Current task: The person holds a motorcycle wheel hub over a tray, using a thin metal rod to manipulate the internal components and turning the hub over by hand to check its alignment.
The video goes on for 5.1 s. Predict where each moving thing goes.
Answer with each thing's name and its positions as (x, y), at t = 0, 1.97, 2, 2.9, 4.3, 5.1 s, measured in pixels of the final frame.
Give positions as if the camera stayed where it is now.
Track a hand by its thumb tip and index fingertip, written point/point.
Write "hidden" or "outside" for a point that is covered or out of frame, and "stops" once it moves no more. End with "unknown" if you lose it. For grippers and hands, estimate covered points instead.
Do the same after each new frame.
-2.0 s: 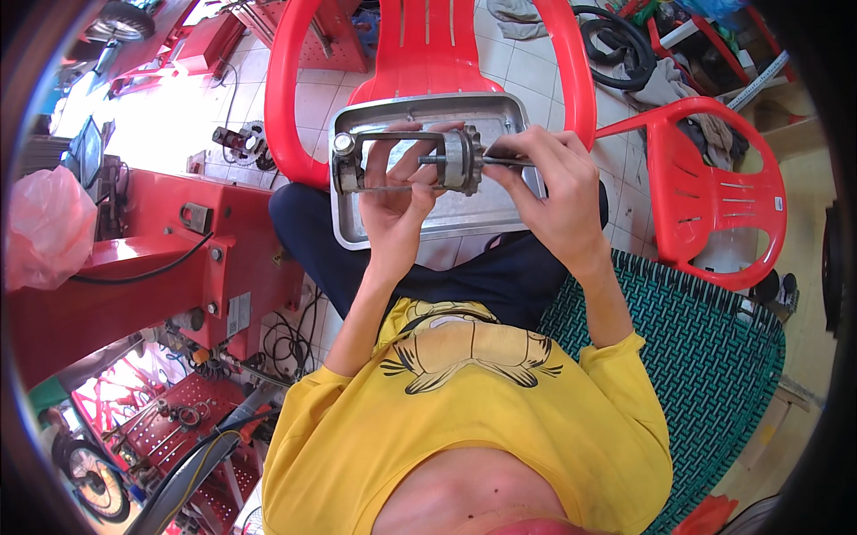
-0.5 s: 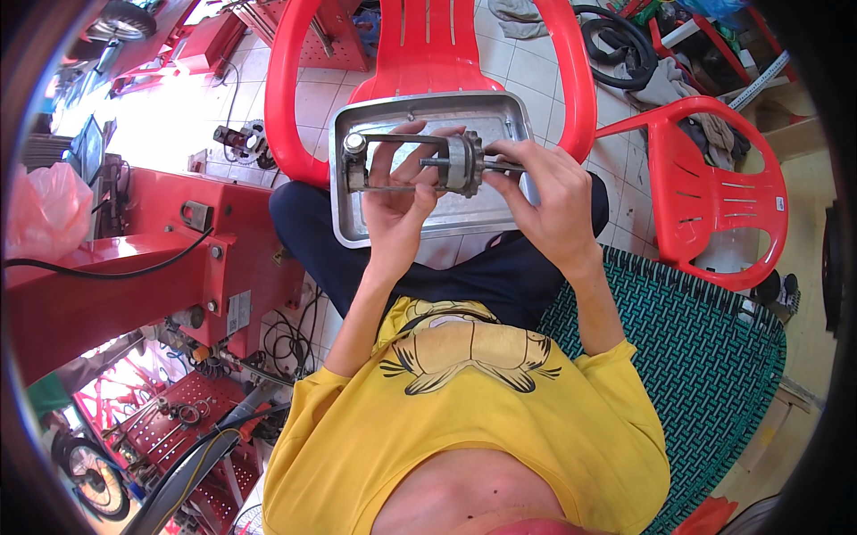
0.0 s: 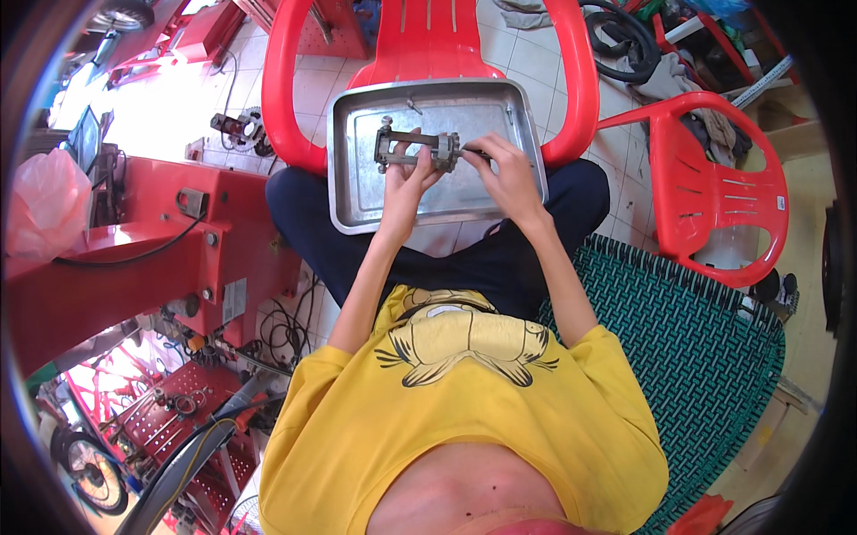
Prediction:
metal hub assembly with toothed ring: (416, 150) (419, 170) stops
thin threaded metal rod: (469, 152) (460, 168) stops
left hand: (425, 149)/(420, 131) (413, 177)/(396, 158) stops

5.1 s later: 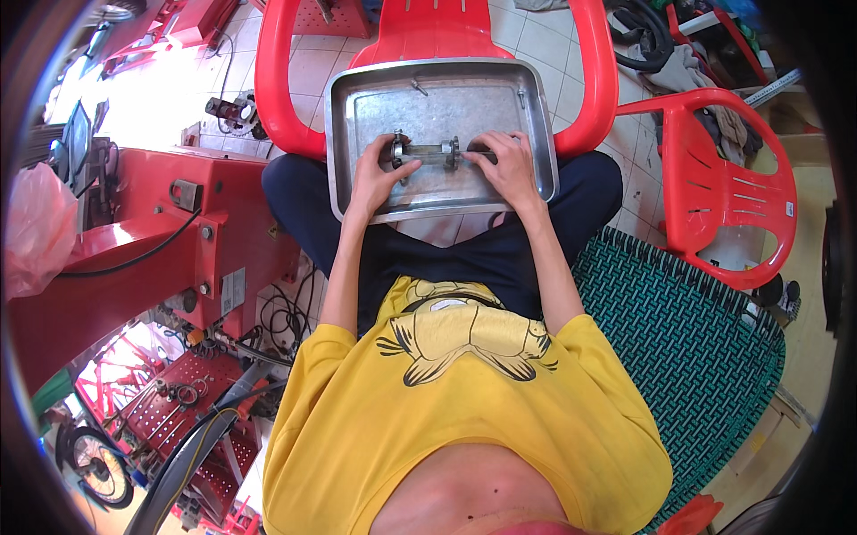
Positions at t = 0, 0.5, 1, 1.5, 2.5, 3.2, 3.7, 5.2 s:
metal hub assembly with toothed ring: (424, 152) (429, 153) (432, 156) (433, 157) (432, 154) (426, 158) (426, 157) (424, 170)
thin threaded metal rod: (469, 152) (472, 153) (478, 155) (478, 157) (476, 155) (472, 154) (472, 155) (476, 171)
left hand: (419, 164)/(399, 140) (421, 167)/(405, 138) (424, 175)/(412, 142) (425, 177)/(421, 143) (422, 170)/(405, 143) (414, 158)/(395, 147) (415, 151)/(396, 145) (400, 153)/(393, 157)
right hand: (470, 151)/(476, 147) (471, 153)/(478, 148) (480, 152)/(482, 150) (477, 157)/(480, 150) (476, 156)/(480, 150) (475, 156)/(478, 152) (475, 157)/(479, 151) (473, 173)/(478, 167)

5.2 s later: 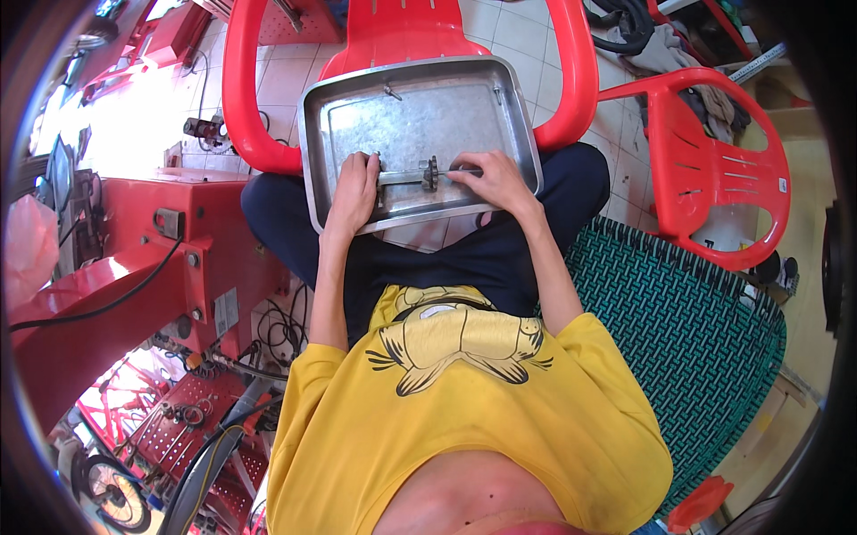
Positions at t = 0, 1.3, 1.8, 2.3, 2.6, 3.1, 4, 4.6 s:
right hand: (453, 175)/(458, 168) (451, 177)/(458, 171) (452, 170)/(457, 165) (456, 167)/(461, 164) (455, 164)/(459, 160) (456, 164)/(462, 157) (456, 166)/(459, 142) (454, 167)/(458, 153)

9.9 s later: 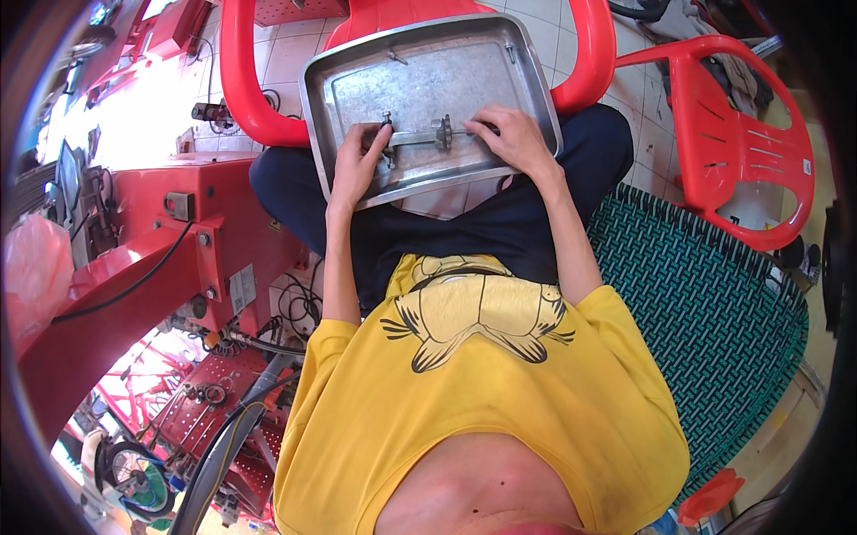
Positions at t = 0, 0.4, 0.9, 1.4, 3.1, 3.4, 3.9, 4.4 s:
right hand: (468, 130)/(477, 124) (464, 137)/(471, 121) (469, 121)/(472, 117) (507, 137)/(509, 120) (495, 111)/(499, 115) stops

